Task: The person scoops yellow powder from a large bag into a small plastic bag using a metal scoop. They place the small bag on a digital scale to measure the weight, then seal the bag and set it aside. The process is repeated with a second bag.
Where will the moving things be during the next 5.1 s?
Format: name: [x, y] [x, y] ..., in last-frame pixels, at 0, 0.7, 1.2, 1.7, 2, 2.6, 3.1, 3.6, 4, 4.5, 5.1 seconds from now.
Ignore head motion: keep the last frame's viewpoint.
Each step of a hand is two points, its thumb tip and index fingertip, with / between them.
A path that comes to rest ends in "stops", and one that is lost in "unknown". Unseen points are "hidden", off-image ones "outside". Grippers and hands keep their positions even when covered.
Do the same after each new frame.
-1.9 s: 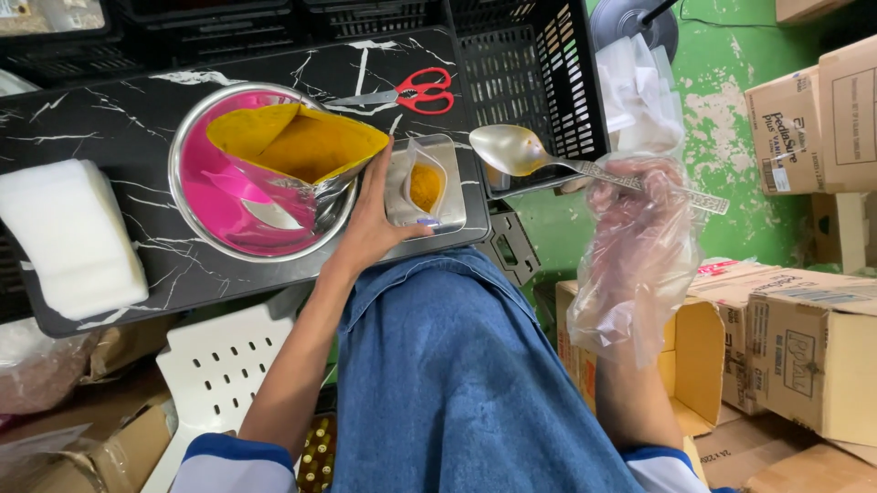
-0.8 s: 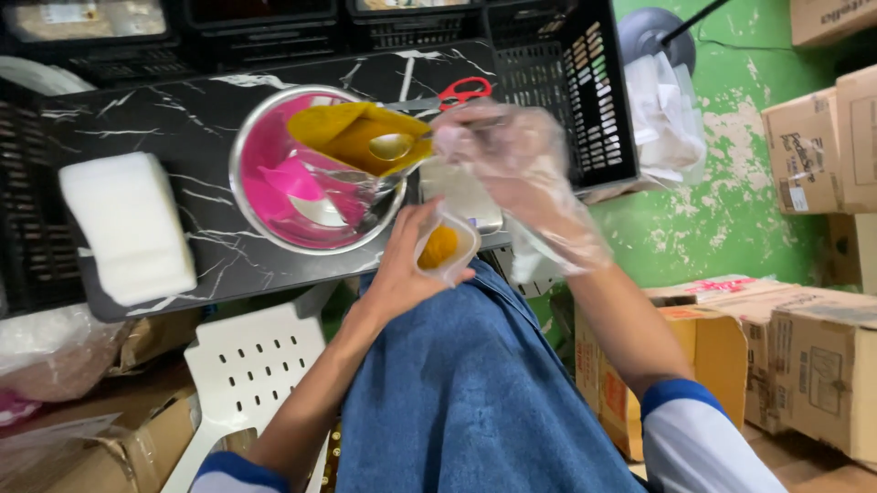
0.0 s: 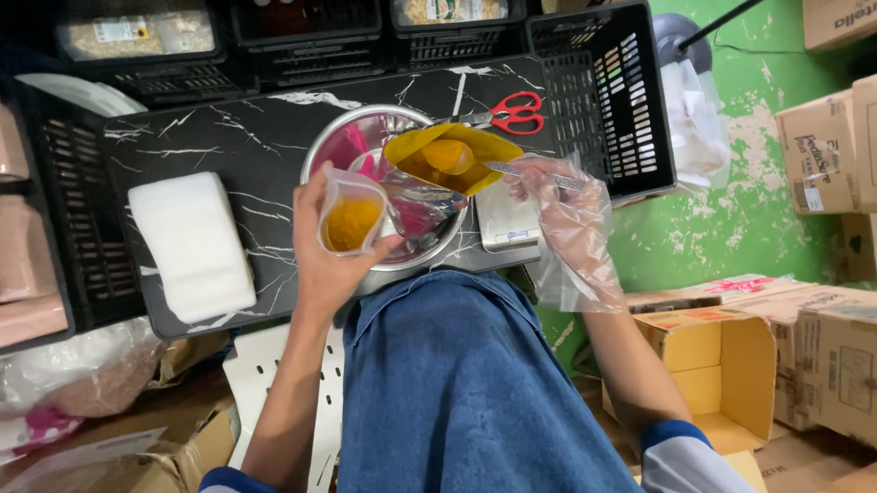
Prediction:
metal spoon: [502, 167] [447, 215] [658, 156] [664, 176] [658, 165] [625, 161] [596, 169] [424, 133] [488, 166] [545, 175] [598, 154]
small translucent zip bag with yellow powder: [352, 215] [403, 181] [462, 229] [494, 188] [482, 189] [482, 189] [484, 199] [396, 258] [341, 216] [387, 179] [423, 209]
left hand: [402, 242]/[327, 165] [434, 210]/[373, 138] [498, 269]/[458, 166] [521, 225]/[481, 147] [506, 260]/[458, 153] [456, 243]/[434, 192] [507, 224]/[482, 165] [447, 297]/[375, 214] [399, 247]/[312, 176] [431, 213]/[358, 141] [472, 241]/[395, 161]
right hand: [529, 169]/[514, 166] [475, 242]/[462, 229] [746, 177]/[716, 185] [738, 192]/[688, 195] [723, 177]/[698, 184] [688, 166]/[669, 178] [645, 172]/[617, 173] [418, 139]/[427, 143] [513, 168]/[502, 165] [589, 188]/[566, 185] [678, 184]/[656, 179]

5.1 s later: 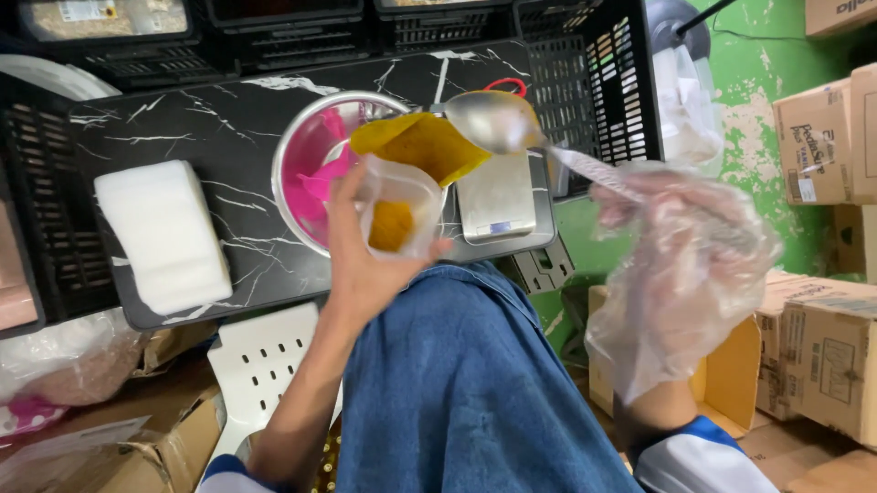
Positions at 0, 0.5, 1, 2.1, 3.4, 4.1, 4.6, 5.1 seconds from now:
metal spoon: [575, 162] [636, 176] [618, 167] [543, 164] [482, 162] [531, 157] [619, 166] [604, 153]
small translucent zip bag with yellow powder: [399, 212] [489, 184] [477, 186] [475, 189] [336, 180] [372, 189] [478, 186] [473, 182]
left hand: [451, 245]/[370, 162] [515, 217]/[477, 147] [456, 270]/[420, 197] [493, 208]/[470, 149] [383, 207]/[307, 139] [424, 218]/[342, 138] [505, 219]/[468, 147] [466, 245]/[434, 174]
right hand: [657, 197]/[635, 190] [712, 192]/[663, 195] [688, 173]/[673, 184] [588, 177]/[571, 165] [530, 180]/[512, 172] [588, 176]/[568, 179] [701, 181]/[685, 194] [686, 162]/[664, 175]

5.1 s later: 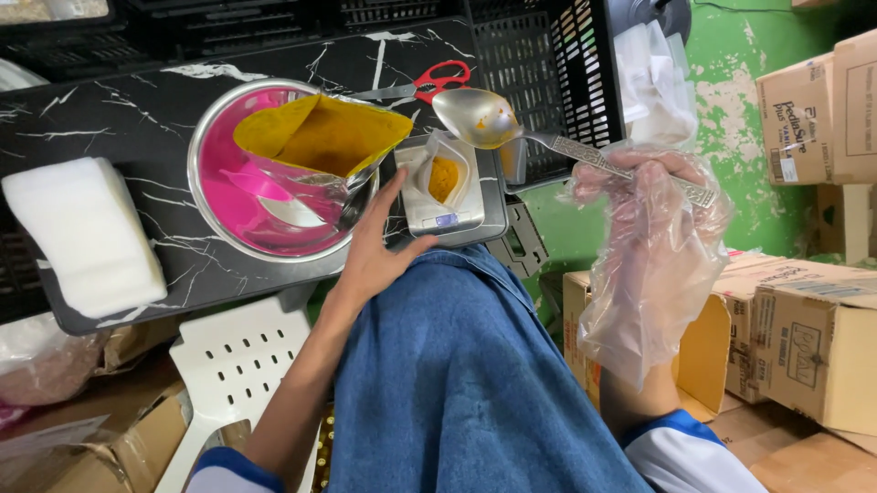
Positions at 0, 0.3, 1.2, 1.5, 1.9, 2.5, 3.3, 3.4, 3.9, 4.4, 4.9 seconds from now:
metal spoon: [565, 147] [549, 146] [593, 157] [476, 148] [394, 121] [483, 153] [497, 155] [485, 171] [547, 173] [640, 180] [629, 164]
small translucent zip bag with yellow powder: [444, 175] [444, 175] [449, 175] [439, 227] [333, 263] [314, 191] [336, 176] [345, 172] [373, 194] [481, 180] [471, 180]
left hand: [437, 241]/[401, 166] [400, 224]/[387, 183] [466, 211]/[443, 128] [450, 258]/[439, 182] [381, 273]/[321, 210] [361, 213]/[282, 144] [376, 203]/[304, 134] [375, 200]/[307, 131] [413, 220]/[349, 140] [503, 209]/[472, 135] [473, 247]/[435, 158]
right hand: [650, 157]/[629, 170] [635, 153]/[618, 167] [677, 173]/[656, 186] [521, 150]/[510, 150] [403, 126]/[386, 110] [531, 172]/[517, 157] [551, 162]/[534, 164] [539, 180]/[520, 186] [623, 187]/[592, 193] [736, 185]/[699, 209] [724, 161]/[693, 183]

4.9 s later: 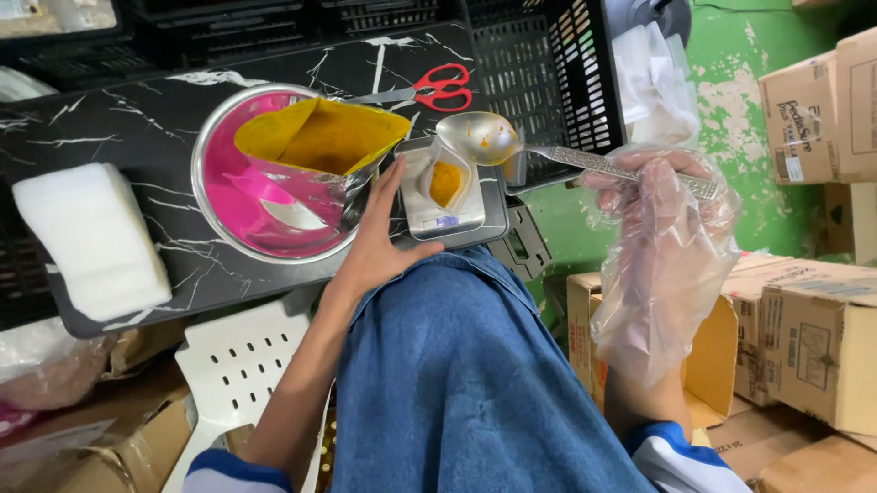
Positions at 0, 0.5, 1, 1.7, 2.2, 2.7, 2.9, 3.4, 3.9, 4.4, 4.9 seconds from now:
metal spoon: [570, 156] [519, 154] [583, 168] [560, 161] [314, 129] [389, 141] [416, 140] [311, 216] [365, 117] [374, 119] [374, 119]
small translucent zip bag with yellow powder: [445, 181] [445, 181] [438, 175] [430, 176] [357, 263] [250, 225] [271, 199] [317, 175] [305, 182] [480, 180] [453, 163]
left hand: [443, 246]/[403, 158] [414, 228]/[391, 168] [447, 224]/[417, 133] [451, 214]/[418, 134] [392, 272]/[341, 222] [311, 229]/[209, 181] [332, 210]/[237, 157] [364, 194]/[271, 137] [362, 203]/[271, 136] [507, 218]/[480, 130] [448, 241]/[388, 148]
right hand: [656, 151]/[634, 174] [608, 142]/[590, 164] [670, 168]/[663, 183] [636, 158]/[618, 170] [318, 122]/[315, 133] [445, 129]/[428, 123] [480, 148]/[460, 131] [369, 226]/[333, 215] [427, 113]/[435, 122] [522, 180]/[503, 167] [527, 170]/[507, 149]

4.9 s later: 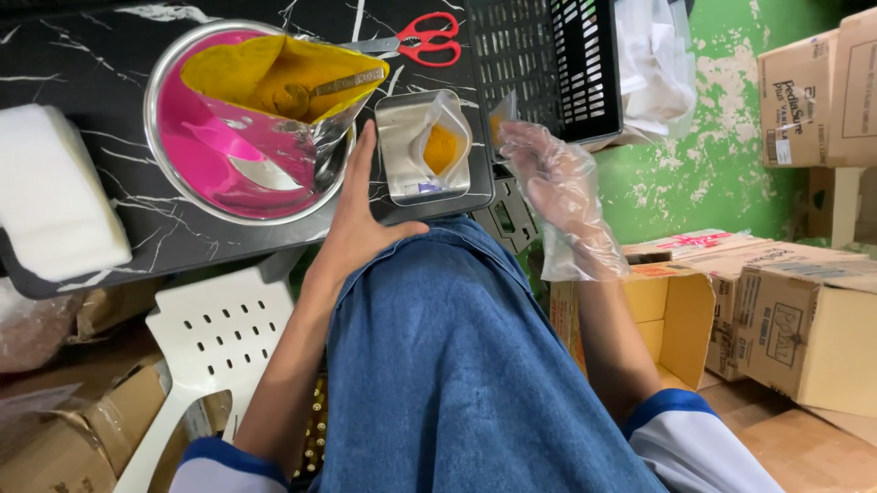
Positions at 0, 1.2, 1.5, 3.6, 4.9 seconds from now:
small translucent zip bag with yellow powder: [441, 142] [401, 151] [372, 141] [448, 145] [506, 179]
left hand: [433, 227]/[370, 122] [401, 182]/[387, 186] [332, 183]/[334, 164] [240, 216]/[262, 225] [449, 182]/[409, 231]
right hand: [521, 153]/[501, 130] [408, 111]/[395, 108] [422, 80]/[423, 84] [587, 83]/[586, 66] [603, 151]/[629, 198]

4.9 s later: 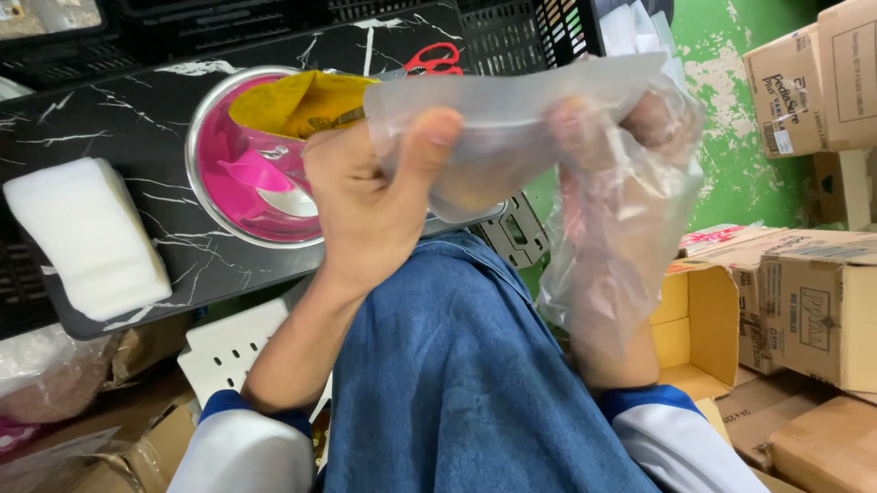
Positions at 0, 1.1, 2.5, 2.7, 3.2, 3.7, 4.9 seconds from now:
small translucent zip bag with yellow powder: [500, 137] [510, 101] hidden hidden hidden hidden hidden
empty translucent zip bag: hidden hidden [256, 283] [250, 223] [304, 220] [250, 144] [192, 95]
left hand: [448, 124]/[417, 183] [15, 243]/outside [204, 289]/[193, 312] [157, 294]/[140, 311] [256, 240]/[254, 251] [317, 252]/[296, 259] [260, 193]/[264, 202]
right hand: [588, 114]/[616, 150] [524, 109]/[536, 111] [325, 266]/[338, 148] [348, 223]/[336, 191] [284, 167]/[288, 164] [248, 240]/[249, 191] [282, 166]/[274, 154]

